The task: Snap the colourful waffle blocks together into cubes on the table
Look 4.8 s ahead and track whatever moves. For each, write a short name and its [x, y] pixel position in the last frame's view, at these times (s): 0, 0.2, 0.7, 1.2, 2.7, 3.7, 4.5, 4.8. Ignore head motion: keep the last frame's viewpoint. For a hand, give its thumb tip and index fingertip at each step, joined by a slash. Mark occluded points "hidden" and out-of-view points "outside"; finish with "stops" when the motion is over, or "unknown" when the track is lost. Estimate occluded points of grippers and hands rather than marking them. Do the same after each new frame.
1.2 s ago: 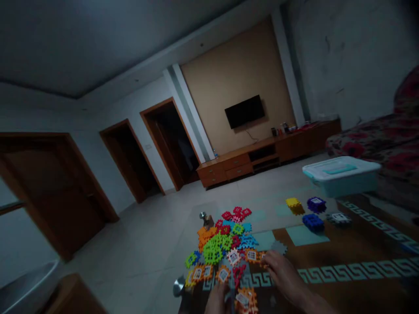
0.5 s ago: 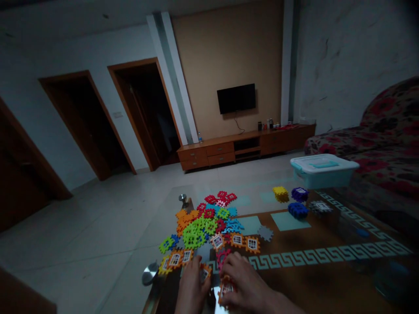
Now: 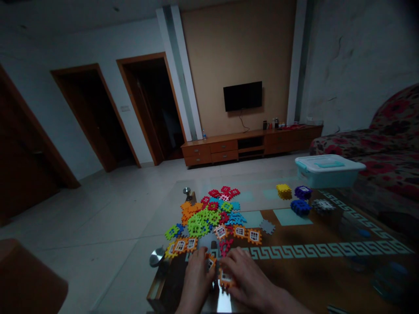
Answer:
stack of orange window blocks: [225, 281] [232, 281] [231, 276] [231, 274] [231, 274] [229, 273] [233, 272] [234, 270]
orange window block: [255, 235] [255, 235] [255, 235] [255, 235] [233, 231] [227, 265] hidden hidden
left hand: [210, 266]/[207, 251] [209, 265]/[207, 250] [210, 264]/[209, 251] [215, 265]/[216, 253] [196, 272]/[206, 249] [202, 269]/[203, 248] [228, 295]/[231, 249] [234, 290]/[234, 251]
right hand: [234, 288]/[219, 267] [242, 279]/[225, 257] [238, 293]/[223, 264] [237, 277]/[228, 251] [233, 246]/[229, 244] [228, 290]/[225, 265] [243, 293]/[230, 252] [239, 293]/[229, 262]

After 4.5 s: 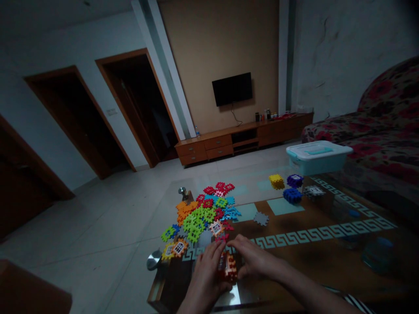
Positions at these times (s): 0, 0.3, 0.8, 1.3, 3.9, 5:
stack of orange window blocks: [229, 267] [230, 265] [225, 268] [225, 268] [257, 265] [263, 184]
orange window block: [179, 248] [179, 248] [185, 249] [191, 250] hidden hidden
pale orange window block: [216, 228] [216, 228] [213, 228] [221, 236] hidden hidden
left hand: [224, 291]/[226, 245] [230, 285]/[229, 246] [182, 252]/[183, 242] [188, 254]/[186, 238] [253, 270]/[257, 256] [267, 193]/[261, 174]
right hand: [239, 287]/[225, 248] [236, 287]/[225, 257] [215, 233]/[217, 219] [225, 231]/[218, 225] [261, 236]/[253, 236] unknown

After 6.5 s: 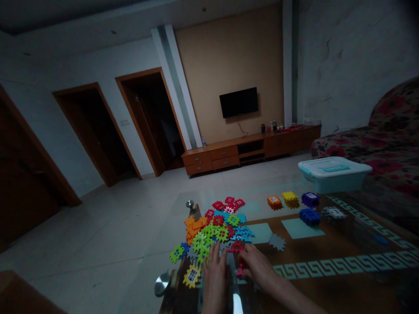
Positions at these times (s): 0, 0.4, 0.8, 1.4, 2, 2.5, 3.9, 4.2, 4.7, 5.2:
red waffle pieces: [240, 270] [258, 284] [256, 269] [247, 268] [247, 262] [277, 221] [288, 222] stops
stack of green waffle blocks: hidden hidden hidden hidden hidden hidden [222, 272] [235, 275] [235, 280] [237, 281]
left hand: [218, 267]/[224, 250] [231, 272]/[240, 259] [245, 272]/[247, 252] [238, 278]/[238, 254] [242, 268]/[248, 266] [238, 282]/[246, 266] [215, 281]/[222, 259] [229, 292]/[230, 254] [206, 253]/[205, 240] [200, 268]/[206, 253]
right hand: [247, 272]/[241, 264] [265, 291]/[256, 277] [262, 270]/[258, 268] [251, 261]/[246, 255] [256, 266]/[251, 267] [285, 227]/[280, 226] [232, 257]/[224, 244] [249, 280]/[235, 250] [238, 290]/[227, 266] [238, 230]/[234, 218]

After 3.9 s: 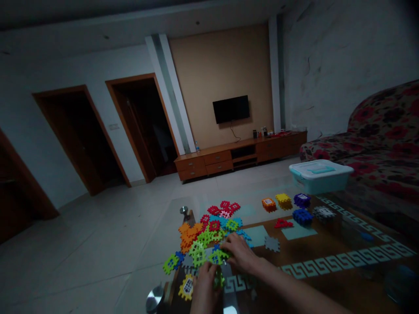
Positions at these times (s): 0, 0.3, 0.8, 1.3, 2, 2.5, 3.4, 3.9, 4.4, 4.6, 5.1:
stack of green waffle blocks: [219, 281] [233, 283] [233, 289] [235, 290] [233, 295] [235, 298] [242, 296] [239, 299] [239, 299] [239, 299] [241, 295]
green waffle block: [217, 257] [217, 257] [217, 257] [217, 257] [217, 257] [217, 257] [217, 257] [218, 275] [224, 278] [225, 266] [246, 256]
left hand: [213, 291]/[219, 267] [228, 302]/[228, 261] [203, 261]/[201, 247] [196, 278]/[203, 262] [202, 290]/[205, 268] [202, 294]/[202, 265] outside/[237, 278] [197, 260]/[195, 253] [197, 268]/[196, 257] [214, 276]/[213, 265] outside/[236, 278]
right hand: [230, 263]/[221, 250] [248, 287]/[232, 256] [237, 299]/[224, 274] [234, 235]/[230, 223] outside/[224, 285] outside/[222, 283] [237, 265]/[228, 263] [222, 273]/[211, 273] [230, 266]/[224, 268] [233, 258]/[231, 262] [248, 249]/[245, 250]

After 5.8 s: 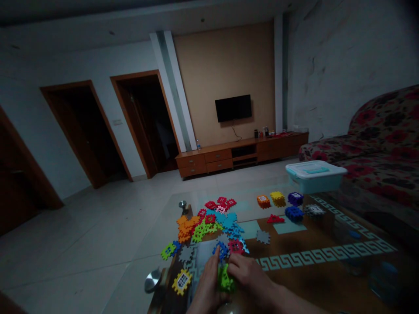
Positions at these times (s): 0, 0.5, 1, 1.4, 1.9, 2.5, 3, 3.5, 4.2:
green waffle block: [168, 251] [168, 251] [168, 251] [168, 251] [168, 251] [167, 250] [173, 259] [204, 260] hidden
left hand: [223, 304]/[220, 247] [228, 301]/[225, 254] [229, 301]/[228, 258] [227, 294]/[230, 258] [228, 298]/[232, 260] [170, 256]/[171, 244] [169, 267]/[171, 253] [202, 272]/[201, 247] [225, 295]/[227, 254]
right hand: [232, 273]/[231, 279] [241, 287]/[232, 279] [240, 288]/[234, 273] [241, 291]/[237, 274] [243, 294]/[237, 277] [204, 238]/[193, 238] [207, 245]/[200, 240] [229, 296]/[216, 269] [209, 241]/[202, 244]

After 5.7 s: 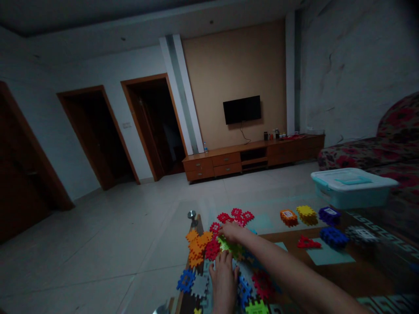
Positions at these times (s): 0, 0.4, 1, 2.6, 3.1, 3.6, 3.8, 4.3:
stack of green waffle blocks: [257, 309] [257, 309] [257, 309] outside outside outside stops
green waffle block: hidden hidden [229, 268] [229, 268] [229, 268] [231, 259] [231, 256] hidden
left hand: [232, 270]/[231, 254] [221, 285]/[224, 268] [218, 291]/[217, 272] outside/[262, 307] outside/[262, 306] outside/[257, 294] outside/[247, 289] outside/[244, 289]
right hand: [226, 239]/[220, 240] [236, 240]/[237, 243] [239, 246]/[236, 247] outside [264, 286]/[255, 287] unknown

